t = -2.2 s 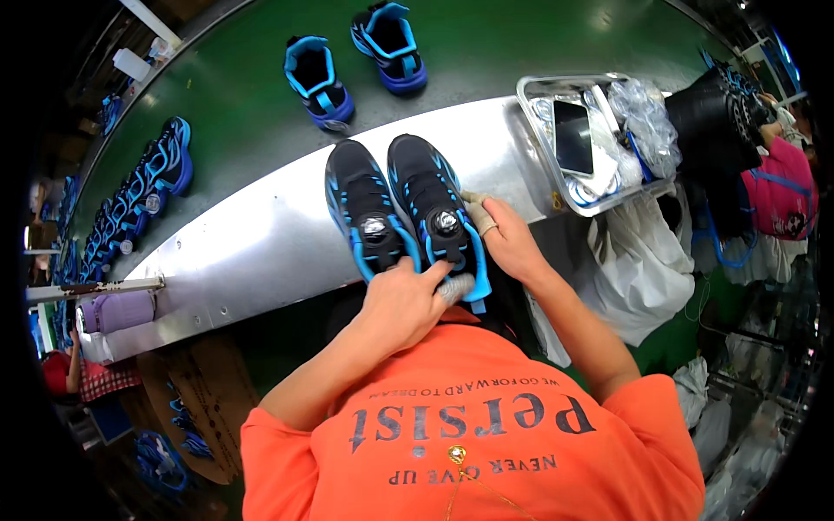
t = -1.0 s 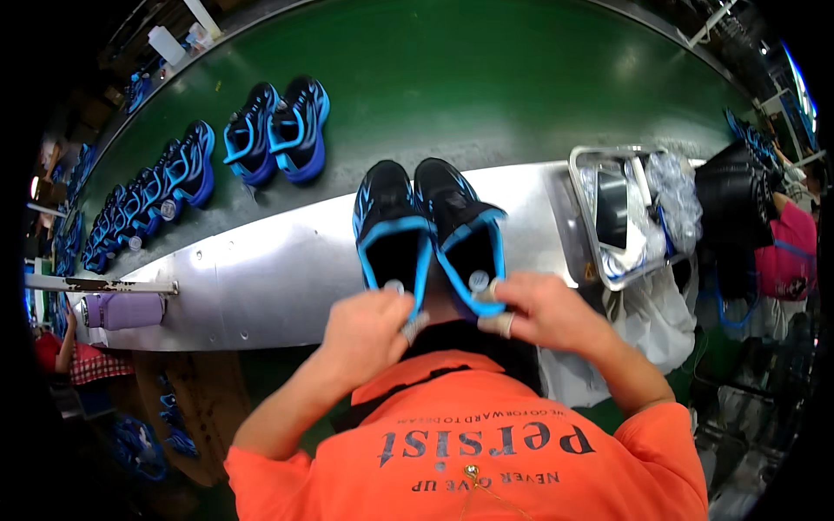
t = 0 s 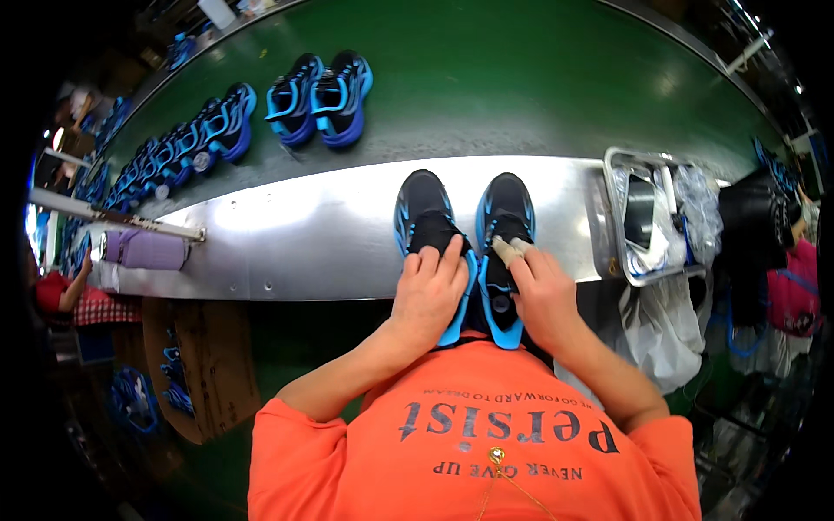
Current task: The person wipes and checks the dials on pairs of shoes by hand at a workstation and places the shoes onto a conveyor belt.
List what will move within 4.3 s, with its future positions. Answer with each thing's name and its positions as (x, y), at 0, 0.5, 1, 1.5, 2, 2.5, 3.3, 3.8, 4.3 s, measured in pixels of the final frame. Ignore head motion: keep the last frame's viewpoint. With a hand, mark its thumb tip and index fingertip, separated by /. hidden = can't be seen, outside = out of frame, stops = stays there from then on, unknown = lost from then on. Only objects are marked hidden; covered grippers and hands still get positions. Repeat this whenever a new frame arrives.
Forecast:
black and blue sneaker: (429, 245) (430, 263) (430, 265) (439, 259) (443, 234) (444, 245) (450, 223) stops
black and blue sneaker: (504, 251) (504, 270) (510, 274) (521, 265) (524, 239) (526, 247) (511, 230) stops
left hand: (451, 285)/(457, 261) (428, 327)/(444, 292) (454, 301)/(445, 290) (454, 298)/(459, 279) (479, 264)/(491, 238) (480, 285)/(489, 251) (523, 269)/(533, 268) stops
right hand: (517, 282)/(502, 241) (496, 339)/(481, 308) (514, 319)/(502, 298) (529, 295)/(538, 272) (558, 270)/(547, 240) (560, 286)/(548, 256) (532, 249)/(529, 226) stops

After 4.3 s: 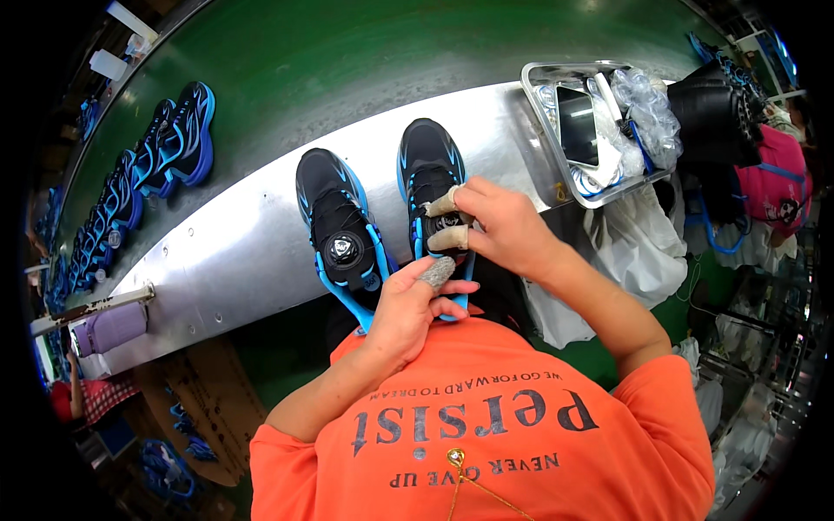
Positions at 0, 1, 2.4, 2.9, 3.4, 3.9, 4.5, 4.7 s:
black and blue sneaker: (339, 232) (336, 230) (334, 249) (330, 244) (331, 246) (338, 229) (336, 242) (331, 243)
black and blue sneaker: (434, 208) (439, 211) (445, 223) stops
left hand: (444, 266)/(459, 260) (406, 281)/(400, 243) (338, 296)/(356, 270) (339, 302)/(354, 285) (340, 300)/(356, 286) (358, 274)/(369, 274) (350, 290)/(366, 284) (342, 294)/(362, 284)
right hand: (446, 240)/(437, 212) (443, 228)/(439, 200) (384, 220)/(376, 210) (341, 273)/(307, 261) (338, 277)/(318, 259) (327, 216)/(312, 205) (350, 266)/(327, 251) (347, 276)/(323, 254)

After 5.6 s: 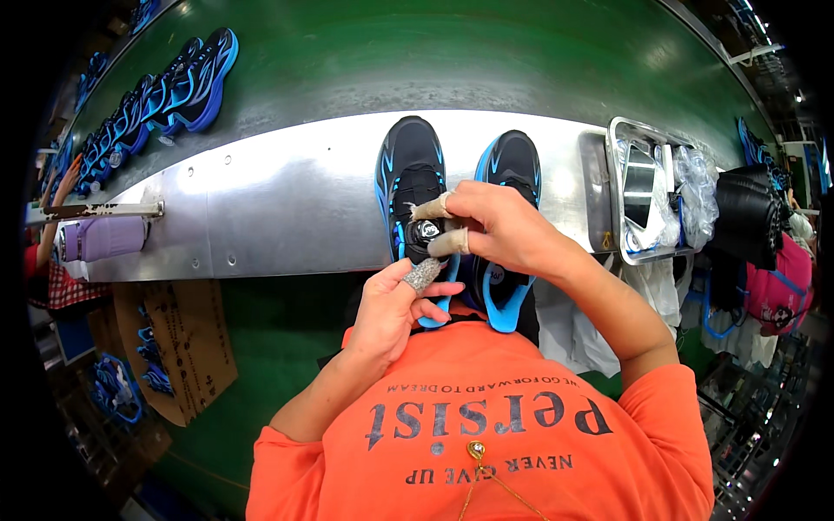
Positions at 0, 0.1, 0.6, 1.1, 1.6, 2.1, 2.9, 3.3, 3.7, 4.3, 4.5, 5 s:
black and blue sneaker: (416, 206) (418, 206) (433, 212) (436, 208) (456, 196) (450, 205) (296, 26) stops
black and blue sneaker: (504, 221) (504, 221) (504, 221) (504, 221) (513, 211) (518, 216) outside stops
left hand: (423, 271)/(441, 263) (432, 268)/(446, 262) (355, 190)/(364, 162) (416, 152)/(430, 139) (525, 294)/(521, 267) (530, 303)/(511, 287) (378, 141)/(388, 97) (479, 240)/(479, 198) (492, 255)/(508, 201) (511, 262)/(507, 218) (504, 270)/(499, 223) (500, 292)/(514, 246)
right hand: (443, 247)/(424, 214) (440, 243)/(426, 214) (484, 201)/(478, 193) (479, 200)/(473, 191) (552, 249)/(547, 205) (546, 256)/(552, 227) (506, 305)/(496, 292) (505, 301)/(493, 289) (560, 279)/(563, 260) (552, 312)/(553, 296) (546, 301)/(540, 286) (564, 341)/(555, 330)

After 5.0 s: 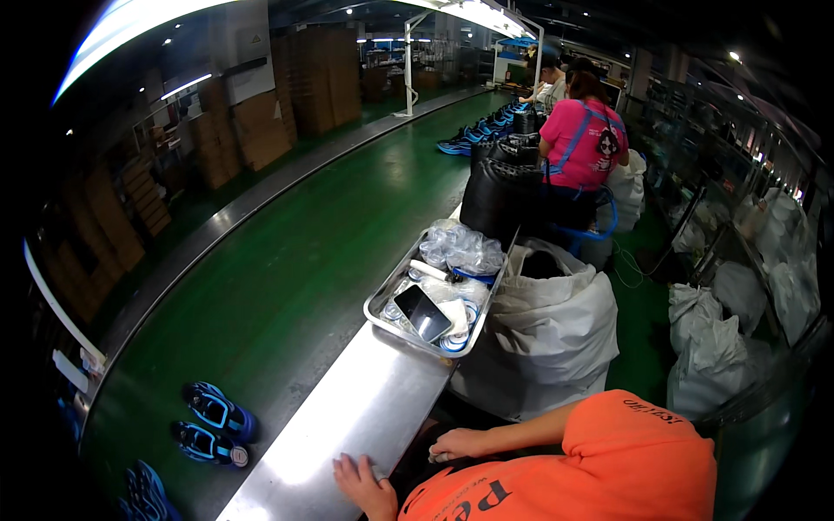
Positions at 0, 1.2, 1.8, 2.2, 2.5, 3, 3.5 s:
left hand: (377, 475)/(360, 456) (388, 430)/(378, 403) (406, 447)/(393, 425) outside/(410, 503) outside unknown
right hand: (435, 461)/(431, 460) (356, 469)/(350, 468) (381, 486)/(368, 485) outside outside outside outside

